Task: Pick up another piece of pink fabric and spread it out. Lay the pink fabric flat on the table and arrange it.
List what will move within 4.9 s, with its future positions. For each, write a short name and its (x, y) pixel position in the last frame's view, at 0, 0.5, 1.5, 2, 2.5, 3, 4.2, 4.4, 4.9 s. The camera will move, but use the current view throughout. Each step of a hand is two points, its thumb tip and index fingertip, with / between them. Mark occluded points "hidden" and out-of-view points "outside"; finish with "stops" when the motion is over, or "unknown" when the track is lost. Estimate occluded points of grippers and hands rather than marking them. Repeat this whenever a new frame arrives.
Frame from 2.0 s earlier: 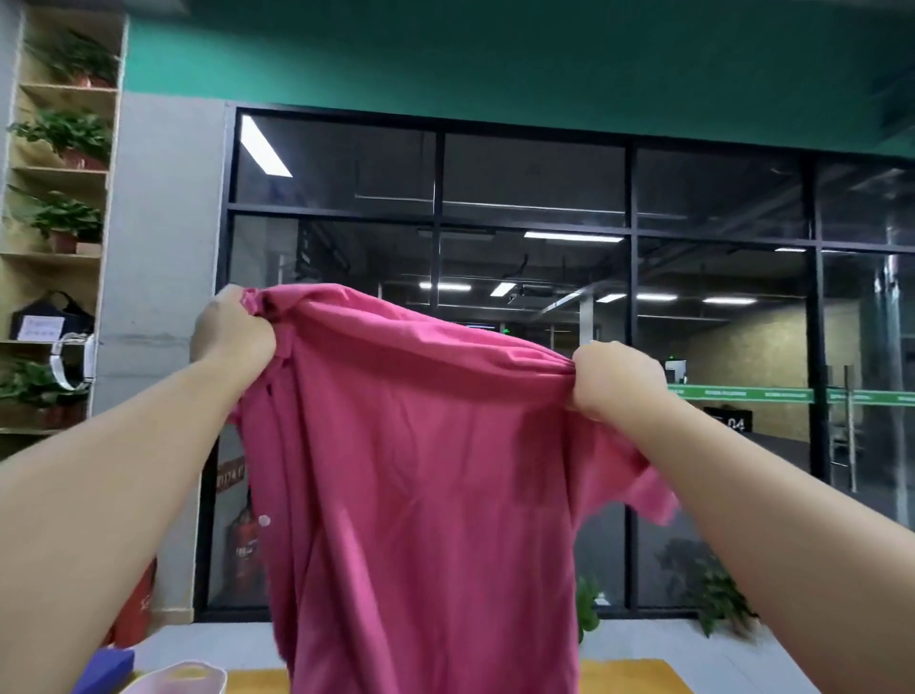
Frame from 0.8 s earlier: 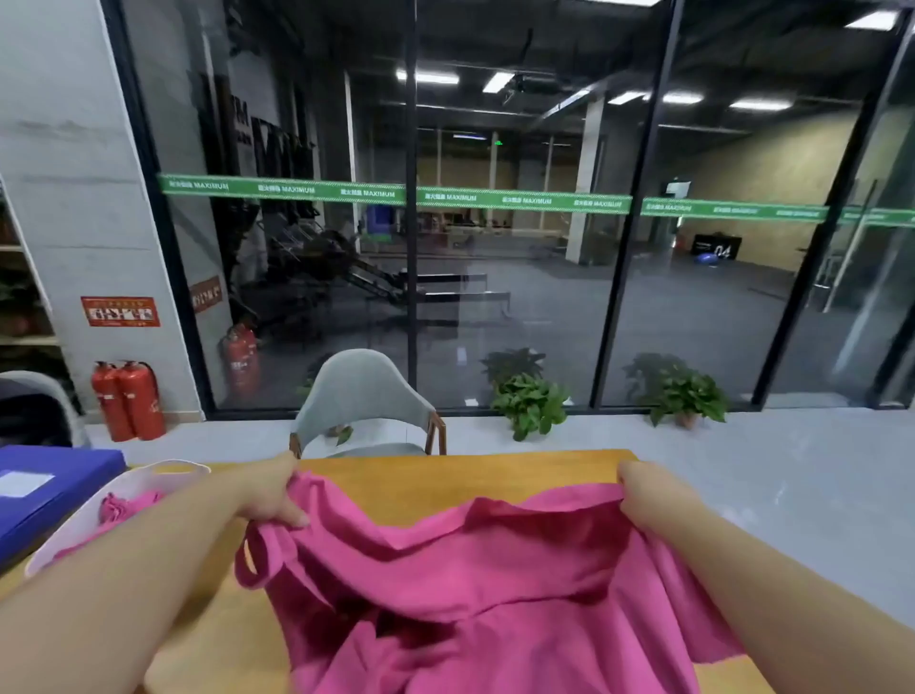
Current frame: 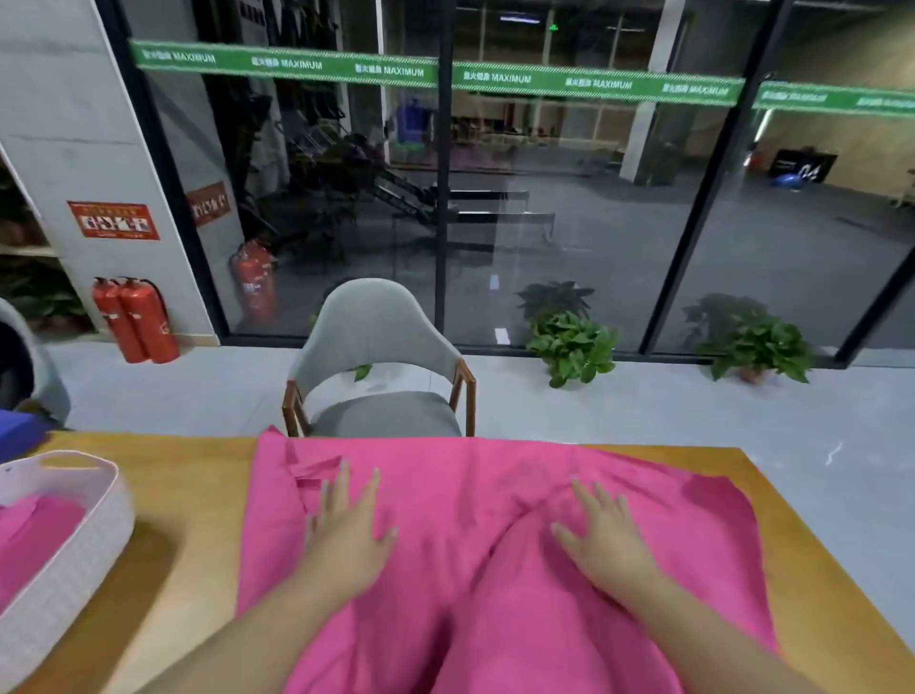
large pink fabric: (493, 615) (490, 666) outside outside outside (449, 650) outside outside outside
left hand: (392, 515)/(367, 455) (421, 590)/(400, 532) (235, 622)/(235, 577) (341, 587)/(324, 542) (308, 542)/(288, 512) (277, 505)/(267, 471) outside outside outside
right hand: (551, 522)/(575, 471) (544, 579)/(559, 526) (573, 600)/(576, 540) (414, 601)/(427, 545) (443, 573)/(472, 542) (367, 546)/(373, 500) outside outside outside

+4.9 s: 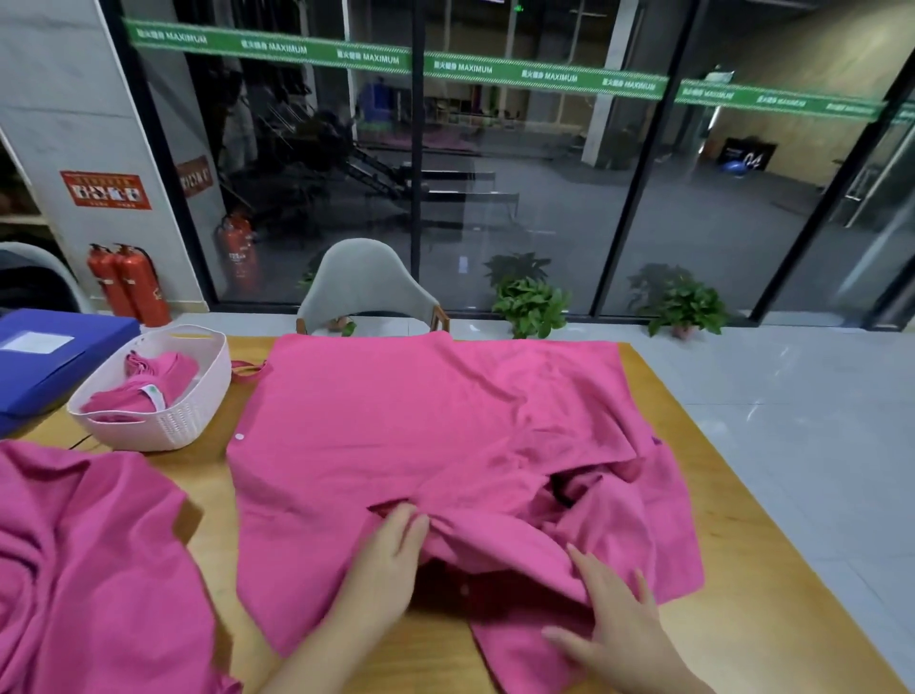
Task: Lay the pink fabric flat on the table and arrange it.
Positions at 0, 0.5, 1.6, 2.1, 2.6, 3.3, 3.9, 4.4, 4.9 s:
large pink fabric: (457, 479) (468, 484) (501, 489) (541, 499) (542, 521) (512, 555) (520, 546) (517, 565) (547, 558)
left hand: (426, 512)/(435, 516) (495, 581)/(481, 527) (556, 503)/(500, 428) (568, 441)/(579, 417) (471, 523)/(421, 513) outside/(472, 595) (497, 580)/(453, 560) outside/(470, 659) (438, 539)/(428, 541)
right hand: (542, 637)/(561, 545) (587, 531)/(594, 558) (621, 614)/(608, 604) (554, 612)/(571, 555) (627, 532)/(612, 515) outside/(631, 577) (693, 561)/(689, 543) outside/(658, 613) (722, 575)/(714, 564)

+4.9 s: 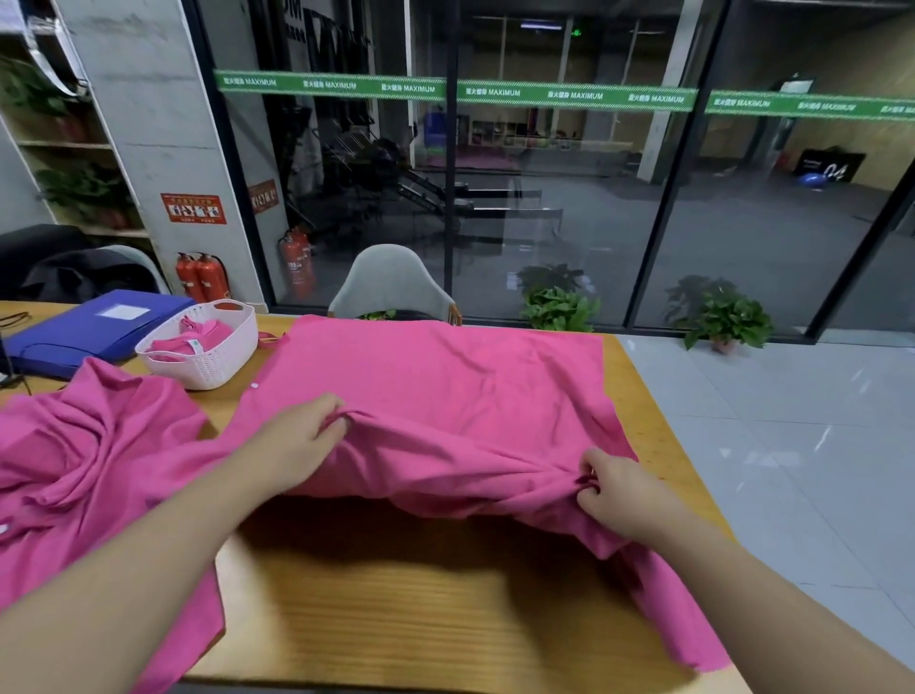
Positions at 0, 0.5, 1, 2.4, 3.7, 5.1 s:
large pink fabric: (436, 451) (424, 492) (419, 499) (415, 503) (431, 496) (403, 476)
left hand: (350, 422)/(344, 425) (342, 562)/(323, 560) (316, 585)/(326, 556) (314, 572)/(309, 584) (248, 521)/(251, 517) (480, 596)/(494, 521)
right hand: (588, 485)/(585, 478) (525, 546)/(546, 544) (544, 602)/(557, 578) (552, 590)/(557, 584) (650, 547)/(637, 541) (637, 590)/(629, 564)

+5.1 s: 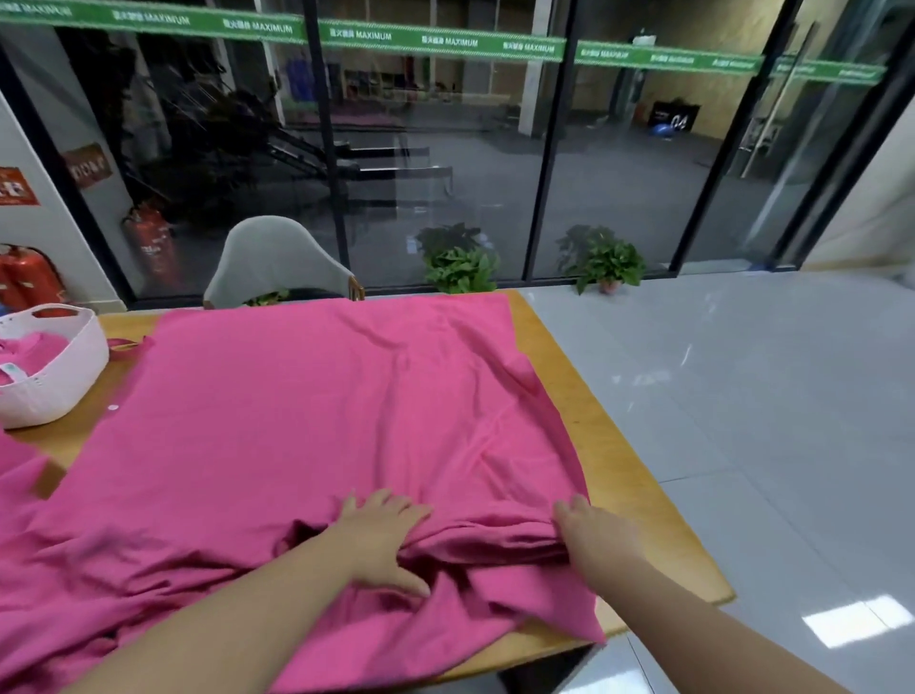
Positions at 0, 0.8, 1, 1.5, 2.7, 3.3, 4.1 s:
large pink fabric: (322, 479) (331, 438) (340, 442) (371, 417) (397, 390) (399, 393) (379, 398)
left hand: (425, 584)/(428, 502) (467, 540)/(469, 506) (464, 523)/(467, 532) (453, 420)/(431, 395) (432, 369)/(423, 366) (373, 334)/(355, 324) (348, 312)/(337, 310)
right hand: (571, 535)/(560, 512) (558, 579)/(580, 493) (597, 585)/(611, 496) (501, 409)/(517, 393) (489, 317)/(500, 303) (492, 316)/(503, 299) (421, 313)/(419, 297)

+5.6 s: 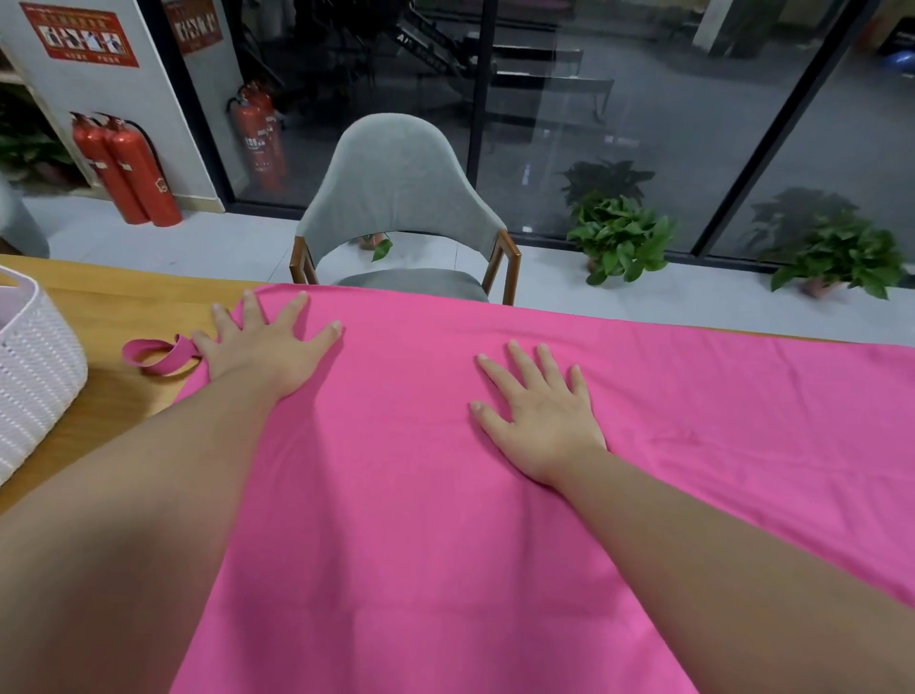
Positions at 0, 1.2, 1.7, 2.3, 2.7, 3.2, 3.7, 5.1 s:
large pink fabric: (522, 558) outside outside outside outside outside outside hidden
left hand: (342, 323)/(301, 292) outside outside outside outside outside unknown
right hand: (476, 399)/(479, 350) outside outside outside unknown

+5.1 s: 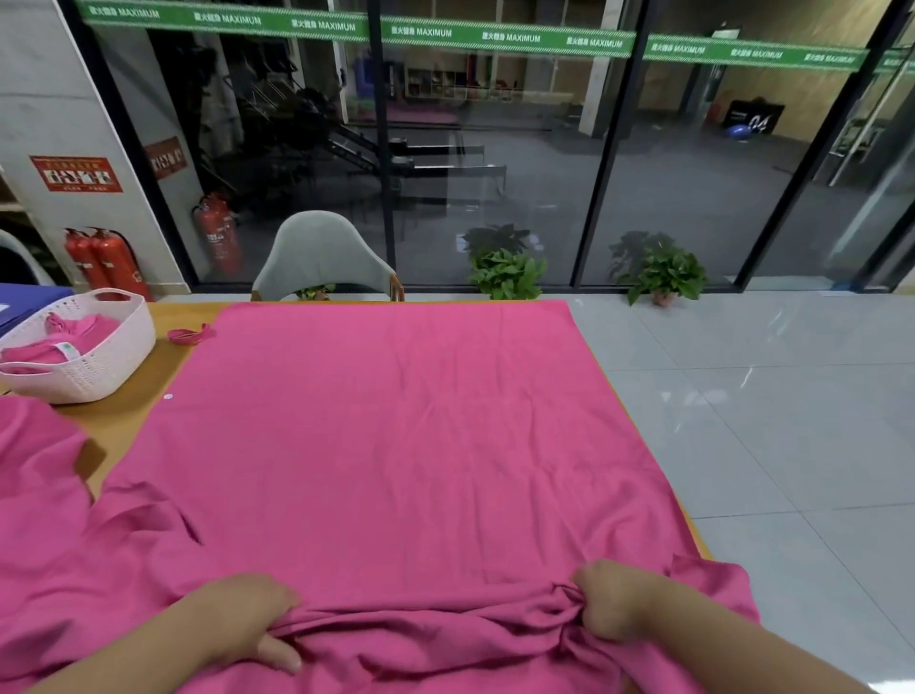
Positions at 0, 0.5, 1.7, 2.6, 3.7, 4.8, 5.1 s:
large pink fabric: (393, 501) (394, 469) (381, 425) (401, 400) (373, 406) (345, 445) (354, 447)
left hand: (310, 673)/(302, 613) (417, 475)/(402, 444) (446, 398)/(437, 404) (438, 362)/(436, 342) (394, 349)/(394, 327) (288, 402)/(298, 379) (201, 407)/(208, 385)
right hand: (592, 602)/(596, 616) (473, 458)/(485, 438) (531, 361)/(542, 347) (537, 315)/(545, 301) (425, 351)/(436, 337) (373, 414)/(383, 392) (378, 420)/(388, 397)

